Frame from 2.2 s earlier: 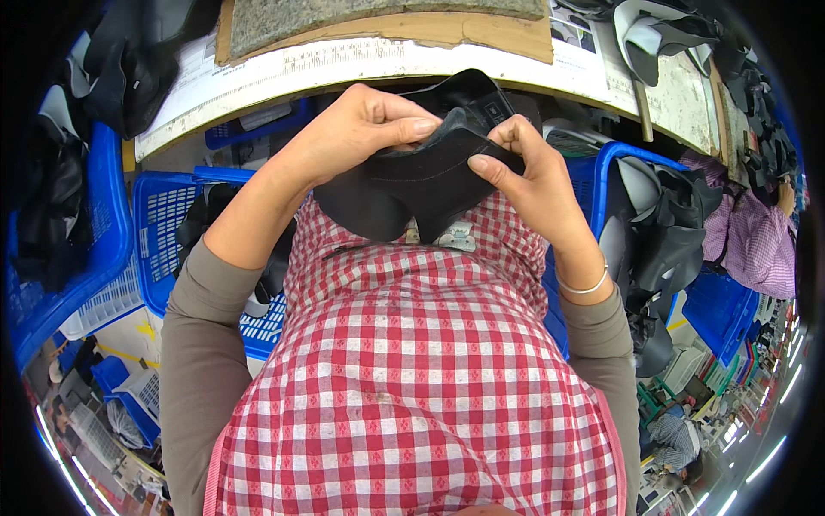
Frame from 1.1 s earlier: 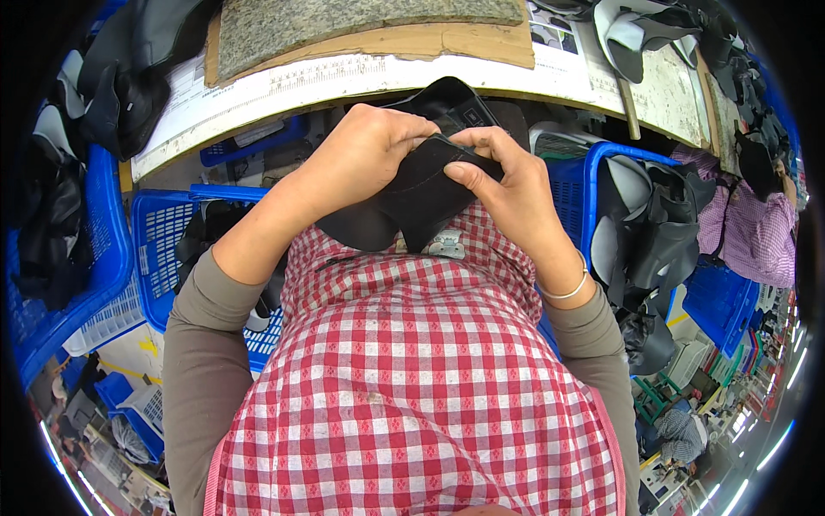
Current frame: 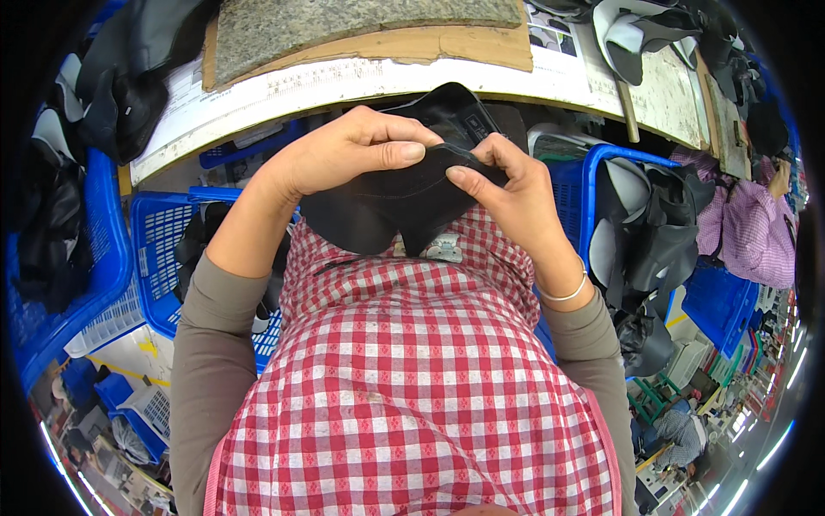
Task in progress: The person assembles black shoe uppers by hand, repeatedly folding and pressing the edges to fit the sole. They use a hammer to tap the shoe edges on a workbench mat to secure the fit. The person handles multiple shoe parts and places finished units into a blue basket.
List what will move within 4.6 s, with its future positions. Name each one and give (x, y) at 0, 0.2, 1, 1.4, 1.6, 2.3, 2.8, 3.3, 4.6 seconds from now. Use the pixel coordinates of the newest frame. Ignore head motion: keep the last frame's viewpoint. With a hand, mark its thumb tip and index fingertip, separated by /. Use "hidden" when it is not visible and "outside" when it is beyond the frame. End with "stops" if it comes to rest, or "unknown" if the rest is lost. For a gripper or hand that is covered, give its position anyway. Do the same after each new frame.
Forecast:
black leather shoe upper: (410, 181) (415, 182) (412, 174) (399, 177) (399, 174) (402, 165) (401, 167) (424, 170) (412, 149)
left hand: (426, 167)/(439, 157) (441, 182)/(422, 171) (388, 187)/(391, 179) (424, 144)/(426, 148) (416, 148)/(423, 152) (408, 132)/(415, 139) (412, 144)/(420, 147) (431, 168)/(430, 154) (376, 274)/(391, 239)
right hand: (450, 174)/(473, 169) (447, 178)/(475, 173) (449, 177)/(460, 160) (414, 188)/(436, 161) (411, 187)/(434, 161) (404, 171)/(430, 149) (408, 163)/(430, 147) (453, 151)/(461, 144) (462, 263)/(459, 258)

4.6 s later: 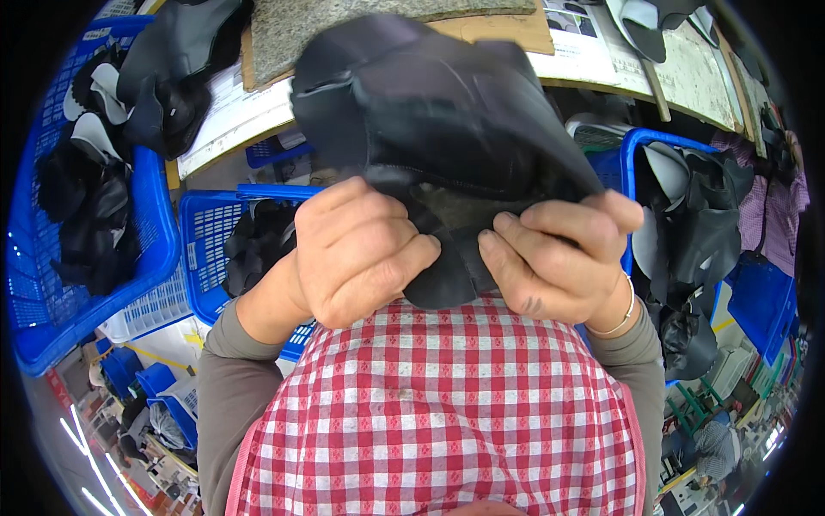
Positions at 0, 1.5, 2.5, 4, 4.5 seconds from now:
black leather shoe upper: (438, 142) outside outside hidden hidden
left hand: (408, 268)/(420, 233) outside outside (190, 90)/(192, 64) (242, 81)/(251, 55)
right hand: (496, 258)/(490, 251) (402, 48)/outside (445, 4)/outside unknown

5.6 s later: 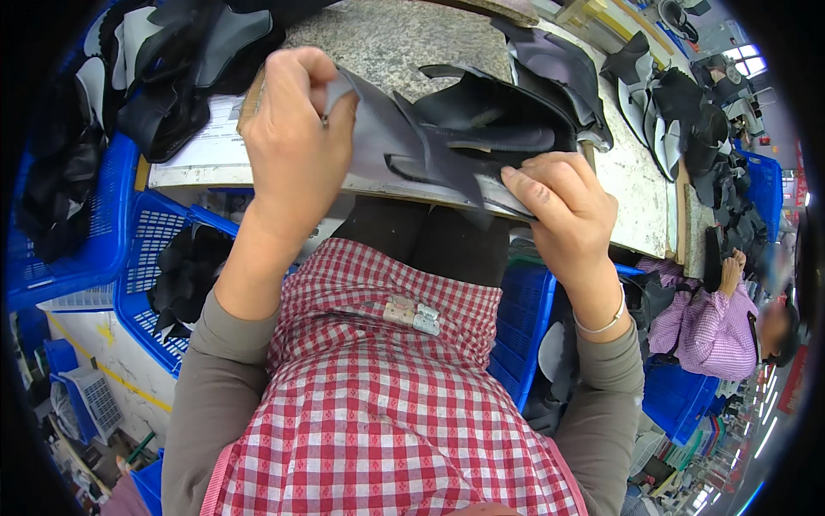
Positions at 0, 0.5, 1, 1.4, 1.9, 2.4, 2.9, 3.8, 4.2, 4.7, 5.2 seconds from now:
black shoe upper with pale lining: (458, 135) (461, 154) (450, 196) (439, 192) (426, 271) (474, 280) (470, 264) (477, 297) (481, 313) (453, 303) (449, 254)
left hand: (361, 97)/(334, 75) (408, 197)/(449, 179) (393, 232)/(414, 217) (401, 240)/(436, 218) (421, 332)/(446, 315) (450, 336)/(475, 324) (454, 293)/(463, 287) (445, 349)/(449, 334) (416, 368)/(428, 356) (395, 343)/(410, 338) (424, 296)/(452, 269)
right hand: (518, 192)/(512, 176) (507, 217)/(500, 190) (496, 259)/(489, 235) (535, 275)/(533, 260) (476, 348)/(473, 329) (490, 373)/(483, 357) (491, 369)/(487, 356) (500, 375)/(508, 365) (493, 378)/(497, 355) (467, 366)/(477, 342) (457, 311)/(459, 304)

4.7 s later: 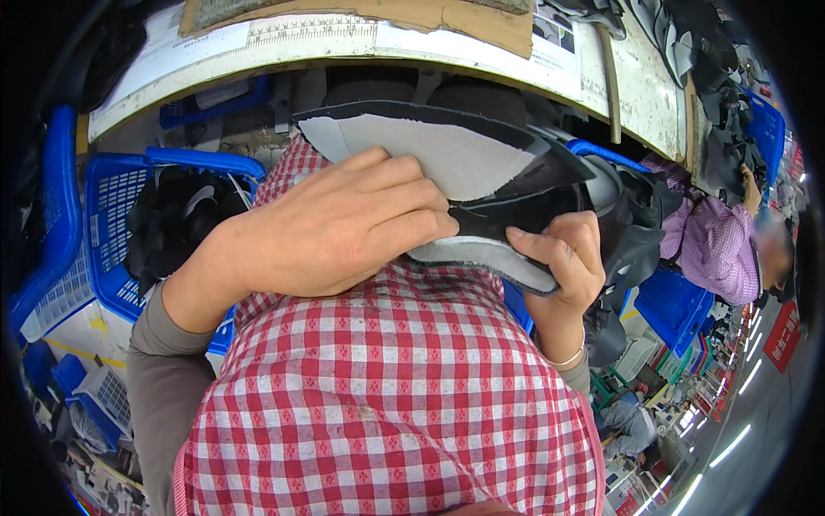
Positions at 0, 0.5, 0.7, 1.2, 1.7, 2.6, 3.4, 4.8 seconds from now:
black shoe upper with pale lining: (464, 187) (470, 128) (453, 122) (421, 131) (401, 163) (389, 154) (411, 155) (393, 160)
left hand: (408, 239)/(429, 230) (436, 175)/(473, 137) (408, 19)/outside (403, 144)/(418, 120) (438, 146)/(444, 136) (441, 71)/(430, 67) (373, 141)/(385, 137) (385, 152)/(394, 141)
right hand: (497, 262)/(513, 230) (482, 192)/(483, 183) (498, 176)/(494, 167) (408, 183)/(410, 181) (408, 214)/(411, 209) (401, 198)/(405, 198) (418, 149)/(409, 125) (417, 154)/(435, 130)

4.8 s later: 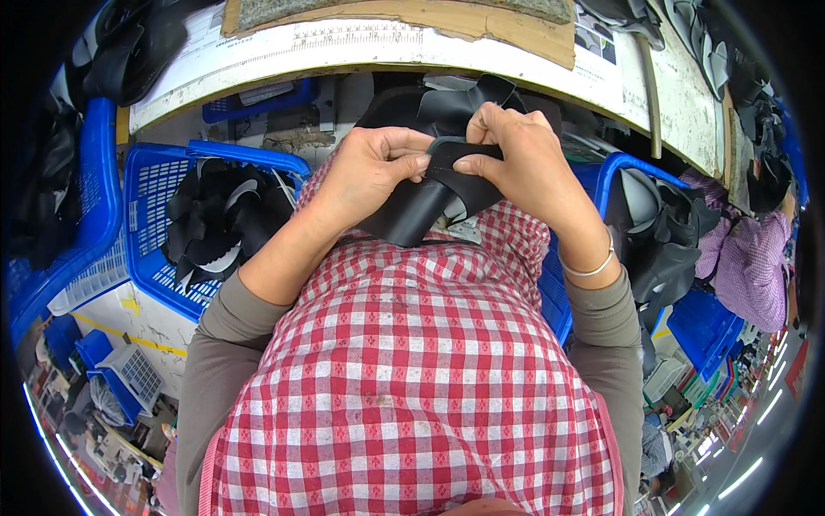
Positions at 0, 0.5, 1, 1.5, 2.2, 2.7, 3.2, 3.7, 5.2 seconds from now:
black shoe upper with pale lining: (438, 168) (436, 168) (439, 170) (443, 163) (438, 165) (447, 167) (430, 162) (427, 155) (427, 163)
left hand: (430, 159)/(439, 148) (440, 158)/(442, 150) (447, 171)/(457, 157) (446, 169)/(454, 157) (441, 164)/(457, 137) (451, 144)/(462, 123) (470, 119)/(462, 125) (463, 113)/(465, 123) (458, 122)/(459, 124)
right hand: (462, 163)/(479, 139) (459, 155)/(478, 125) (481, 162)/(487, 137) (491, 153)/(515, 140) (473, 149)/(487, 138) (452, 151)/(462, 136) (448, 156)/(485, 126) (452, 145)/(480, 130) (464, 140)/(486, 139)

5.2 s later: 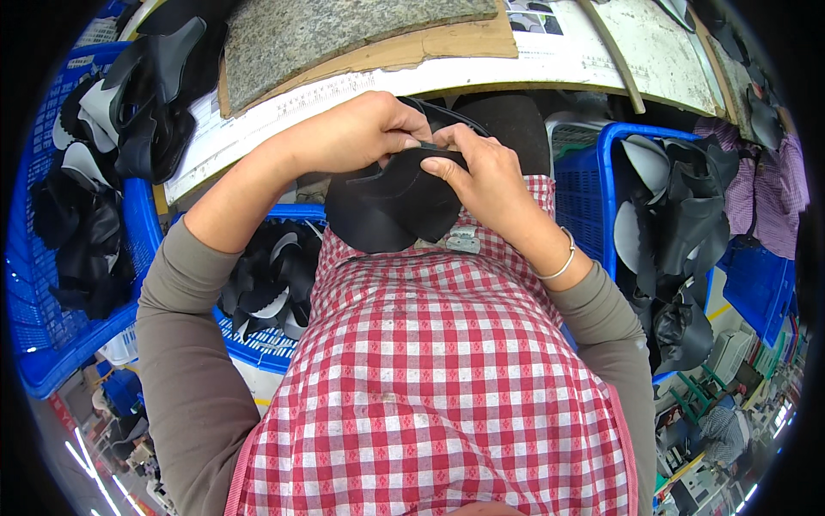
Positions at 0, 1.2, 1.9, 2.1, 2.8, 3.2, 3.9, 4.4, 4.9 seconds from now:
black shoe upper with pale lining: (397, 191) outside (429, 39) (420, 10) (442, 27) (435, 34) (387, 20) (366, 46) (369, 60)
left hand: (412, 146)/(419, 147) (373, 58)/(384, 14) (352, 102)/(353, 84) (373, 89)/(373, 69) (340, 68)/(326, 49) (357, 106)/(364, 65) (312, 102)/(331, 76) (300, 125)/(315, 94) (340, 141)/(335, 110)
right hand: (423, 161)/(446, 154) (477, 49)/(478, 19) outside (426, 73)/(454, 79) (575, 102)/(538, 114) (484, 106)/(477, 145) (420, 70)/(414, 20) (399, 79)/(385, 62) (413, 96)/(398, 84)

